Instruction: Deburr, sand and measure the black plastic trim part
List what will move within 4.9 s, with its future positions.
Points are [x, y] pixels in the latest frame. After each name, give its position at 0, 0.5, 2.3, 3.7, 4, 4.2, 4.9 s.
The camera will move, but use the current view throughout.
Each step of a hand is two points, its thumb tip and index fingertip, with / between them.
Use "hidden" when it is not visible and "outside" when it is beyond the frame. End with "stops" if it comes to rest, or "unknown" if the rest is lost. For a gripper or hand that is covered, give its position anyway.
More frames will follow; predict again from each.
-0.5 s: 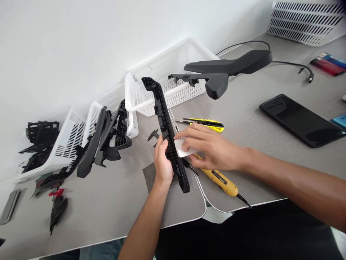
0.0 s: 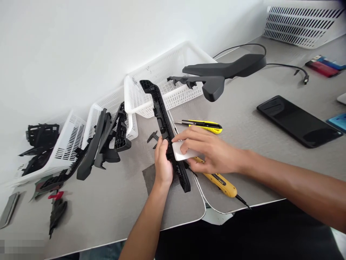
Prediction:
long black plastic trim part: [167, 133] [167, 128] [162, 118] hidden [162, 116] stops
left hand: [163, 139]/[170, 134] [164, 138]/[171, 141] [163, 138]/[177, 147] unknown
right hand: [192, 157]/[185, 159] [190, 157]/[181, 160] [189, 153]/[180, 153] [189, 150]/[176, 147] [188, 155]/[174, 154] [186, 152]/[174, 148] [186, 151]/[172, 148]

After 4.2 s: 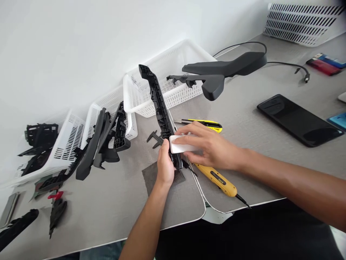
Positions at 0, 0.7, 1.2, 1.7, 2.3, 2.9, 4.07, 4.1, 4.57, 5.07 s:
white and pale green sanding block: [185, 143] [185, 142] [184, 150] [183, 155] [183, 139] [179, 144] [177, 150] [177, 150] [176, 144] [175, 140]
left hand: [163, 139]/[173, 140] [160, 140]/[172, 139] [159, 138]/[171, 134] [160, 137]/[171, 132] [159, 137]/[174, 152] [159, 136]/[172, 147] [157, 135]/[173, 133] [157, 135]/[173, 133] [167, 139]/[172, 148] [167, 138]/[173, 152]
right hand: [186, 151]/[174, 147] [185, 151]/[171, 148] [186, 156]/[172, 153] [187, 161]/[172, 159] [183, 151]/[168, 143] [187, 149]/[168, 144] [186, 153]/[170, 147] [186, 154]/[169, 148] [185, 151]/[168, 147] [185, 148]/[168, 145]

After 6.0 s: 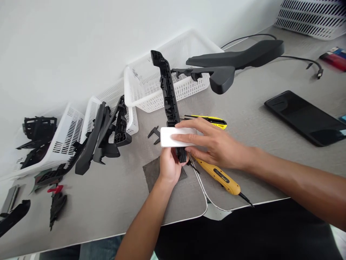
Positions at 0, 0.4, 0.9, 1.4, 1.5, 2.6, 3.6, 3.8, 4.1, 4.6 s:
white and pale green sanding block: [178, 136] [181, 133] [177, 151] [181, 145] [184, 135] [179, 149] [185, 148] [184, 146] [188, 135] [184, 140]
right hand: [188, 147]/[169, 141] [190, 143]/[172, 138] [189, 155]/[170, 155] [193, 151]/[175, 150] [194, 144]/[177, 141] [191, 152]/[173, 153] [185, 138]/[184, 144] [186, 135]/[183, 141] [188, 127]/[185, 133] [188, 127]/[185, 134]

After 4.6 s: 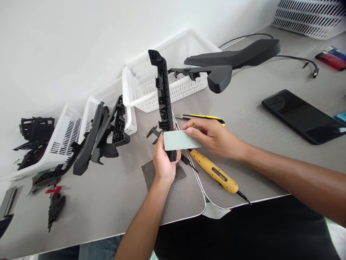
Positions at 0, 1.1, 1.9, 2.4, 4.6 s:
long black plastic trim part: [165, 104] [166, 104] [170, 102] [174, 101] [167, 107]
white and pale green sanding block: [183, 139] [190, 124] [190, 126] [191, 122] [189, 142]
left hand: [165, 131]/[175, 139] [168, 131]/[172, 143] [172, 134]/[176, 138] [177, 135]/[178, 142] [167, 132]/[176, 136]
right hand: [187, 127]/[184, 133] [196, 135]/[190, 133] [197, 136]/[191, 132] [198, 135]/[192, 131] [187, 138]/[189, 145]

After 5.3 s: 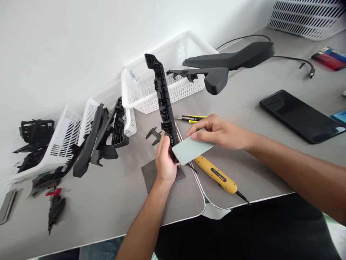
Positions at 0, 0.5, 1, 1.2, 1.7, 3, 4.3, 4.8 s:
long black plastic trim part: [165, 107] [170, 118] [173, 119] [172, 119] [172, 119] [173, 119] [177, 119] [176, 119]
white and pale green sanding block: [192, 147] [187, 127] [189, 121] [186, 128] [190, 121] [188, 130] [195, 128] [190, 129]
left hand: [166, 134]/[172, 129] [178, 137]/[181, 141] [178, 137]/[181, 141] [175, 136]/[181, 141] [176, 137]/[179, 142] [178, 139]/[181, 140] [171, 136]/[186, 140] [163, 136]/[184, 136]
right hand: [189, 139]/[188, 145] [188, 119]/[185, 126] [189, 116]/[187, 122] [187, 120]/[185, 127] [190, 121]/[186, 120] [189, 138]/[177, 129] [189, 117]/[196, 133] [187, 135]/[184, 129]

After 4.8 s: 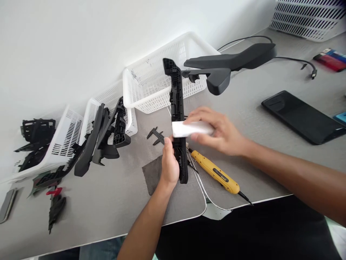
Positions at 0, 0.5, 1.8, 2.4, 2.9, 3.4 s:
long black plastic trim part: [178, 118] [174, 119] [182, 148] [181, 152] [174, 155] [179, 150]
white and pale green sanding block: [192, 129] [190, 129] [192, 135] [197, 123] [191, 146] [195, 127]
left hand: [164, 136]/[185, 136] [169, 135]/[183, 137] [174, 136]/[183, 135] [177, 142]/[183, 137] [161, 136]/[171, 132] [171, 137]/[181, 137]
right hand: [189, 134]/[186, 128] [195, 137]/[183, 128] [198, 142]/[186, 133] [193, 116]/[196, 124] [187, 146]/[189, 152] [190, 120]/[196, 131]

